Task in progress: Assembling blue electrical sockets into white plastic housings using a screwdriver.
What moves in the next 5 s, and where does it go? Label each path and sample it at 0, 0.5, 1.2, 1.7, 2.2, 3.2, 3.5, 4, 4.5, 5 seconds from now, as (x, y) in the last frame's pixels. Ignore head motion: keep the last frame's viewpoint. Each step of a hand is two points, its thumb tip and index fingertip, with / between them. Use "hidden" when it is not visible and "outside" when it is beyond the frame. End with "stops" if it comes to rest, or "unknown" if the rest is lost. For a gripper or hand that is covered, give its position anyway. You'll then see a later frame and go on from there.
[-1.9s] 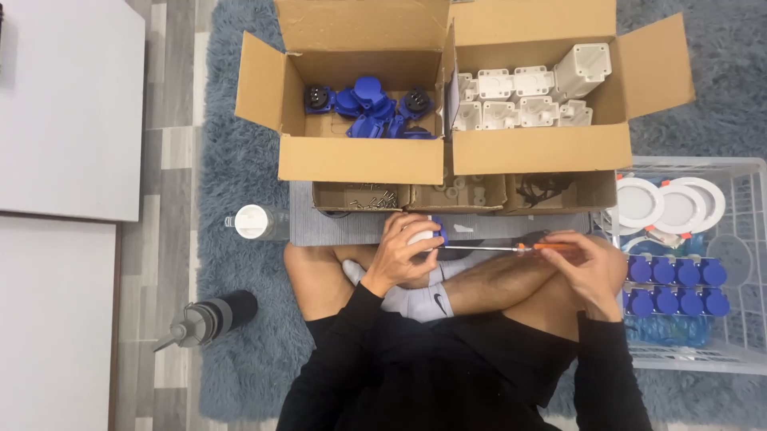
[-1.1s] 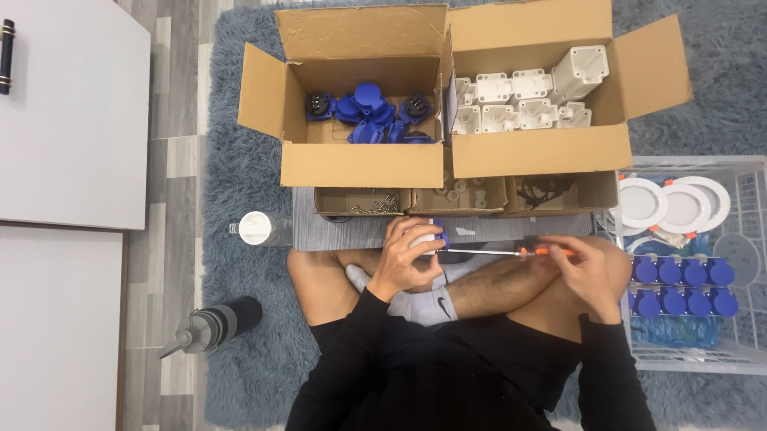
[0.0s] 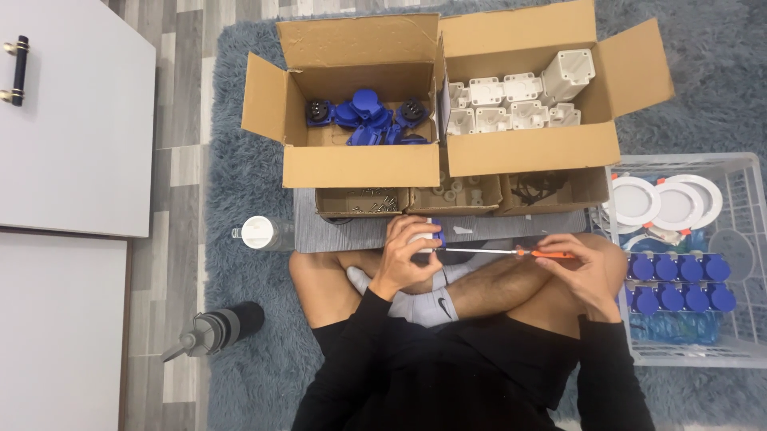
orange-handled screwdriver: (512, 251) (521, 257) (522, 292) (470, 307) (436, 286) (435, 274) (439, 274) (450, 287) stops
blue socket with flip lid: (439, 236) (437, 234) (435, 250) (429, 254) (444, 234) (424, 244) (431, 272) (453, 321) (433, 314) (415, 312)
white plastic housing: (421, 238) (420, 236) (412, 247) (408, 252) (436, 228) (433, 237) (424, 241) stops
left hand: (435, 252)/(441, 245) (439, 249)/(441, 243) (385, 223)/(387, 222) (415, 255)/(409, 238) (441, 251)/(453, 229) (443, 255)/(435, 230) (453, 277)/(431, 263) (473, 338)/(455, 317) (451, 324)/(433, 314) (434, 323)/(408, 306)
right hand: (535, 261)/(538, 249) (548, 270)/(552, 261) (546, 305)/(552, 296) (491, 322)/(492, 312) (436, 298)/(429, 291) (437, 305)/(427, 295) (436, 303)/(435, 290) (465, 306)/(455, 300) (527, 282)/(522, 279) (597, 195)/(595, 184)

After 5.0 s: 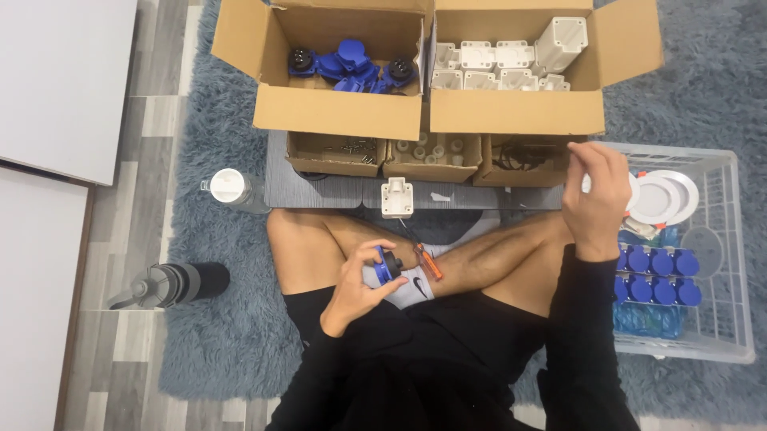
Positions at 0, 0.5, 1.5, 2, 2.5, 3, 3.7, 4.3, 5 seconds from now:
orange-handled screwdriver: (419, 249) (422, 249) (456, 254) (463, 267) (463, 269) (459, 278) (452, 280) (450, 283) (453, 277)
blue socket with flip lid: (386, 266) (379, 255) (358, 247) (379, 251) stops
left hand: (405, 282)/(380, 261) (390, 263)/(373, 243) (367, 249)/(365, 234) (402, 256)/(389, 241) (403, 251)/(398, 249) (402, 249)/(395, 253) (403, 241)/(396, 246) stops
right hand: (575, 160)/(573, 146) (424, 285)/(436, 261) (478, 273)/(473, 256) (480, 285)/(482, 273) (487, 284)/(488, 275) (475, 294)/(476, 278) (465, 293)/(458, 285) (462, 295)/(454, 286) (464, 293)/(465, 277)

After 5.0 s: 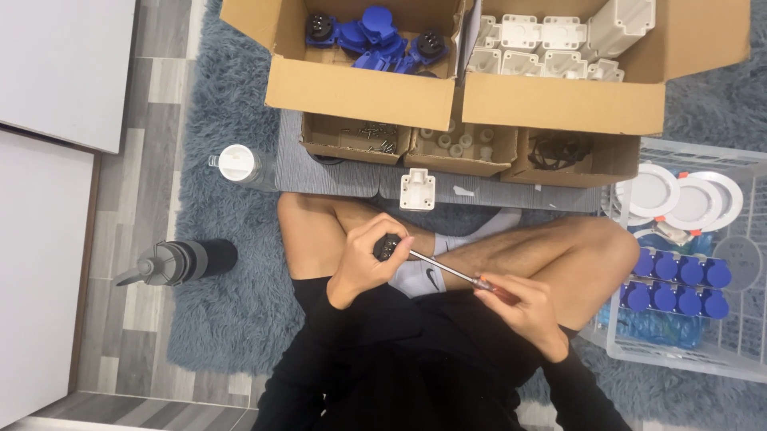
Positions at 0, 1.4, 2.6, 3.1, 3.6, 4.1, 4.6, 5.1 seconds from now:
orange-handled screwdriver: (467, 279) (476, 277) (475, 278) (473, 276) (468, 278) (463, 274) (456, 279) (450, 277)
right hand: (476, 292)/(478, 276) (488, 290)/(491, 277) (484, 290)/(491, 277) (480, 289)/(487, 273) (476, 293)/(480, 281) (475, 287)/(477, 270) (465, 294)/(467, 281) (459, 290)/(459, 278)

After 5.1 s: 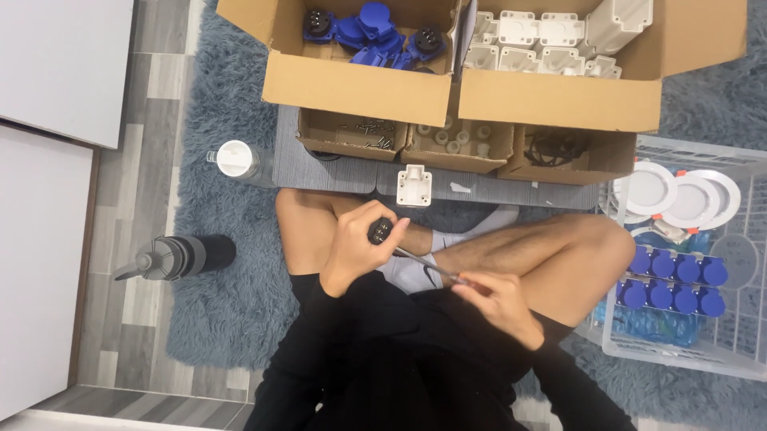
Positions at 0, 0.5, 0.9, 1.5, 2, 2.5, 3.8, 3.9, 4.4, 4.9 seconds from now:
orange-handled screwdriver: (446, 273) (446, 277) (448, 241) (427, 243) stops
blue socket with flip lid: (380, 230) (380, 232) (348, 223) (401, 255) (426, 282) (433, 281) (442, 283) (442, 282) (434, 281) (433, 274)
left hand: (406, 221)/(395, 230) (405, 221)/(397, 229) (374, 223)/(360, 208) (394, 238)/(416, 237) (418, 258)/(439, 264) (421, 261)/(440, 287) (428, 259)/(447, 289) (427, 259)/(447, 287) (426, 253)/(453, 265) (431, 261)/(454, 256)
right hand: (455, 286)/(455, 275) (455, 295)/(456, 285) (456, 267)/(458, 251) (425, 270)/(427, 239) (409, 294)/(419, 253) (452, 255)/(439, 268) (465, 268)/(447, 267) (466, 262)/(449, 264) (417, 300)/(433, 259) (420, 288)/(433, 250)

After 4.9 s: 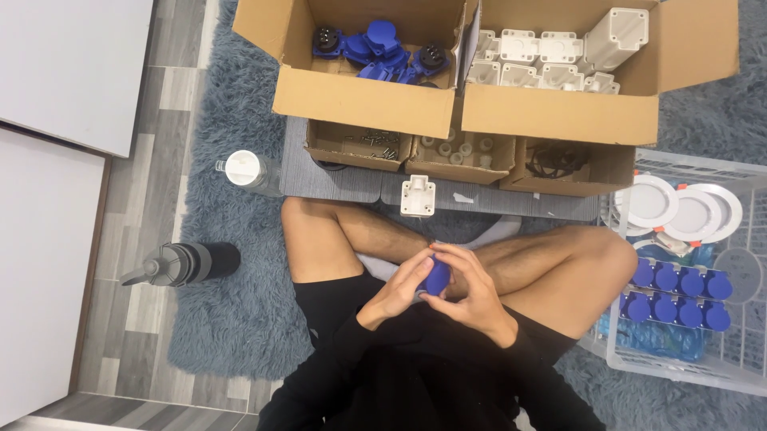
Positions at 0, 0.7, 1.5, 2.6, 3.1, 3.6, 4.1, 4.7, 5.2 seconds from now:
left hand: (433, 264)/(455, 260) (429, 257)/(448, 267) (426, 262)/(449, 286) (425, 261)/(449, 261) (452, 294)/(443, 249) (430, 265)/(443, 250) (443, 286)/(439, 240) (441, 281)/(440, 249) (441, 278)/(442, 249)
right hand: (421, 291)/(434, 252) (424, 299)/(434, 259) (462, 279)/(443, 272) (421, 302)/(436, 260) (459, 278)/(457, 244) (444, 281)/(449, 256) (452, 272)/(453, 246) (452, 268)/(449, 247) (450, 272)/(445, 250)

